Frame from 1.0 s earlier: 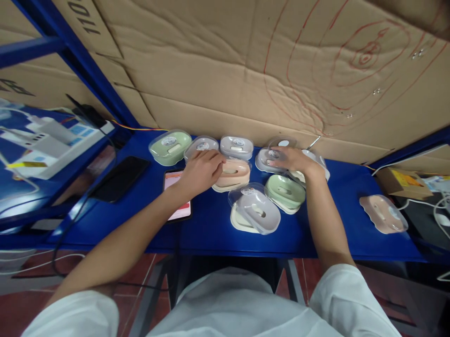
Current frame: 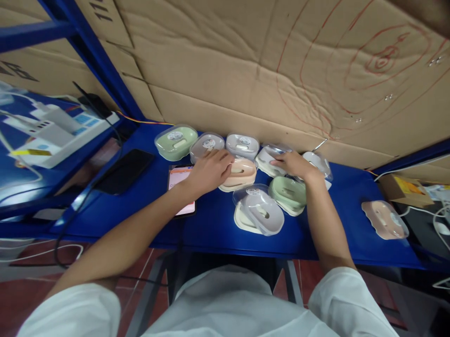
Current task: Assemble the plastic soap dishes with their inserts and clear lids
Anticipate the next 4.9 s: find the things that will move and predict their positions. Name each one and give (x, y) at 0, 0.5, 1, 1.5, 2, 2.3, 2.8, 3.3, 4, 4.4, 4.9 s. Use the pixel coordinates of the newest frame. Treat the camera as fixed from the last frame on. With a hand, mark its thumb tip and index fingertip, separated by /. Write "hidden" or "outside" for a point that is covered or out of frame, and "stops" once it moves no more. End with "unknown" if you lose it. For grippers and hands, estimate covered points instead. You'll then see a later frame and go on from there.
green soap dish insert: (176, 143) (176, 143) (176, 143) (176, 143) (176, 143) (176, 143) (176, 143) (182, 139) (200, 134) (219, 135) (224, 143)
clear lid with sticker: (175, 138) (175, 138) (175, 138) (175, 138) (175, 138) (175, 138) (175, 138) (176, 134) (194, 129) (211, 128) (203, 127)
grey soap dish with clear lid: (207, 146) (211, 147) (215, 148) (213, 146) (225, 144) (224, 142) (222, 144) (210, 145) stops
lavender soap dish insert: (242, 146) (241, 146) (243, 147) (245, 147) (255, 139) (267, 144) stops
lavender soap dish: (273, 159) (291, 160) stops
left hand: (229, 165)/(231, 166) (216, 159)/(211, 143) (212, 160)/(219, 156) (219, 163)/(217, 150) (220, 147)/(221, 147) (214, 141)/(219, 144) (214, 151)/(217, 135) (190, 145)/(176, 125) (199, 143)/(188, 132) (209, 150)/(204, 130) (207, 137)/(202, 131)
right hand: (273, 163)/(273, 167) (248, 152)/(242, 138) unknown

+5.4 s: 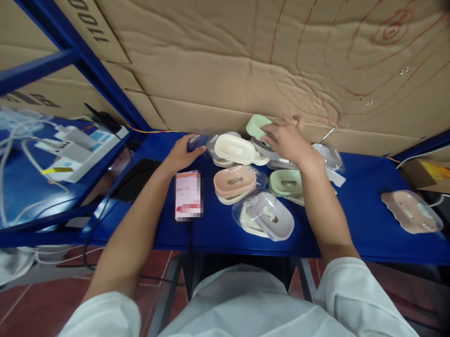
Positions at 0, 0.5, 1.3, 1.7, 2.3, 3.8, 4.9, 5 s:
lavender soap dish insert: (271, 214) (271, 214) (329, 228) (320, 218) (320, 218) (259, 223) (253, 226) (252, 227)
cream soap dish base: (252, 223) (252, 223) (268, 223) (263, 222) (261, 223) (257, 239) hidden hidden
clear lid with sticker: (251, 206) (251, 206) (251, 206) (251, 206) (251, 206) (251, 206) (252, 222) (251, 223)
green soap dish insert: (262, 127) (246, 140) stops
clear lid with sticker: (199, 142) (190, 146) stops
left hand: (205, 150)/(198, 140) (237, 200)/(238, 181) (248, 222)/(249, 208) (185, 205)/(180, 199) (197, 213)/(175, 196) (251, 245)/(260, 223) (251, 247)/(239, 205) (251, 248)/(242, 208)
right hand: (262, 133)/(259, 131) (269, 196)/(263, 186) (291, 231)/(288, 212) (281, 221)/(276, 206) (265, 222)/(256, 207) (263, 248)/(252, 235) stops

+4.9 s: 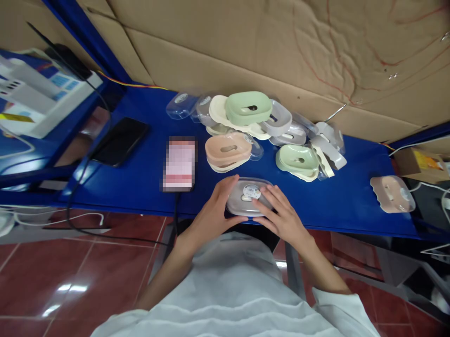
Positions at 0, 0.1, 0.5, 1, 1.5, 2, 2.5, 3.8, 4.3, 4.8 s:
lavender soap dish insert: (250, 198) (249, 199) (251, 201) (254, 203) (252, 204) (345, 201) (356, 181) stops
clear lid with sticker: (250, 194) (249, 194) (253, 198) (256, 200) (254, 200) (348, 198) (359, 178) stops
pink soap dish insert: (229, 148) (229, 148) (229, 148) (229, 148) (229, 148) (228, 149) (231, 168) (240, 190) (237, 201) (250, 199)
cream soap dish base: (226, 167) (226, 167) (226, 167) (226, 167) (226, 167) (232, 166) (235, 189) (240, 205) hidden hidden
clear lid with sticker: (255, 150) (255, 150) (255, 150) (255, 150) (255, 150) (255, 150) (255, 150) (255, 150) (254, 170) (253, 196)
left hand: (247, 217)/(239, 176) (247, 217)/(241, 180) (246, 219)/(246, 185) (249, 221)/(247, 185) (248, 222)/(247, 188) (232, 176)/(229, 157) (229, 183)/(227, 179) (235, 208)/(243, 192) (228, 217)/(234, 204) (244, 214)/(248, 186)
right hand: (256, 218)/(250, 201) (256, 217)/(250, 202) (260, 220)/(257, 203) (261, 220)/(254, 205) (260, 221)/(251, 209) (336, 212)/(354, 198) (253, 209)/(244, 194) (253, 212)/(244, 203) (259, 185)/(255, 167) (261, 219)/(256, 204)

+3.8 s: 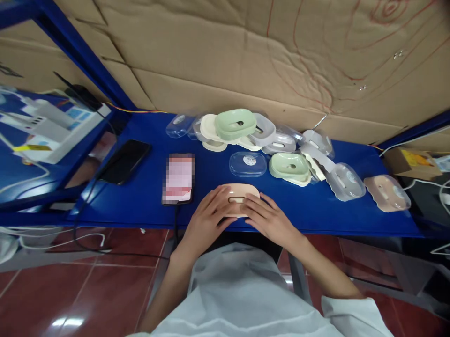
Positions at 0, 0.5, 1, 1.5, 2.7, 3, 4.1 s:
pink soap dish insert: (237, 199) (235, 210) (246, 207) (252, 210) (353, 191) stops
clear lid with sticker: (248, 164) (248, 179) (249, 203) (255, 207) (357, 188) stops
green soap dish insert: (290, 166) (290, 166) (290, 166) (290, 166) (288, 166) (279, 176) (249, 199)
cream soap dish base: (299, 181) (299, 181) (299, 181) (299, 181) (295, 181) (298, 182) (250, 213)
left hand: (233, 217)/(239, 200) (226, 226)/(231, 213) (242, 222)/(243, 194) (243, 229)/(250, 202) (270, 206)/(280, 185) (268, 193)/(275, 180) (240, 217)/(244, 206)
right hand: (250, 220)/(241, 212) (254, 193)/(249, 176) (258, 227)/(251, 211) (362, 206)/(351, 201) (301, 187)/(298, 176) (308, 194)/(297, 183) (272, 206)/(271, 190)

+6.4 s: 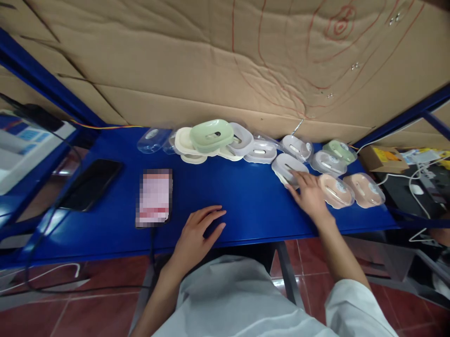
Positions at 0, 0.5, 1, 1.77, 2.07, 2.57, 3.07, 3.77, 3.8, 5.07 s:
lavender soap dish insert: (289, 168) (254, 189) (248, 201) (239, 204) (233, 207) (238, 215) (247, 206) (253, 199) (253, 199) (250, 206)
cream soap dish base: (285, 181) (250, 202) (246, 216) hidden hidden hidden hidden hidden hidden hidden
clear lid with sticker: (271, 142) (271, 142) (271, 142) hidden hidden hidden (277, 144) (276, 144) (278, 144) (252, 203)
left hand: (221, 225)/(225, 214) (236, 219)/(241, 195) (235, 223)/(237, 215) (227, 219)/(236, 208) unknown
right hand: (289, 186)/(290, 173) (260, 212)/(254, 199) (260, 224)/(250, 212) (245, 219)/(238, 212) (233, 226)/(231, 213) (251, 231)/(243, 216) (274, 149)/(269, 142) (281, 150)/(280, 141) (282, 153)/(282, 142) (260, 227)/(255, 211)

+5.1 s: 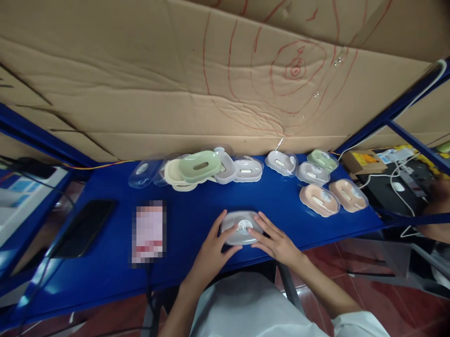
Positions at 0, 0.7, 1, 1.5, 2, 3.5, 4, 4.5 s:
lavender soap dish insert: (242, 228) (239, 235) (249, 220) (284, 162) stops
clear lid with sticker: (244, 225) (240, 232) (251, 217) (285, 158) stops
lavender soap dish insert: (281, 163) (274, 180) (271, 189) (271, 189) (250, 218) (252, 201) stops
clear lid with sticker: (289, 163) (284, 179) (282, 192) (282, 192) (259, 210) (275, 186) stops
cream soap dish base: hidden hidden hidden hidden (250, 230) (222, 228) (222, 228) (227, 235)
left hand: (236, 243)/(238, 226) (234, 252)/(228, 233) (246, 237)/(240, 219) (228, 235)/(224, 215) (246, 236)/(250, 217) (217, 246)/(221, 231) (217, 247)/(220, 232) (219, 252)/(222, 233)
right hand: (255, 246)/(247, 232) (274, 192)/(273, 184) (262, 246)/(258, 213) (288, 167)/(290, 155) (266, 229)/(251, 221) unknown

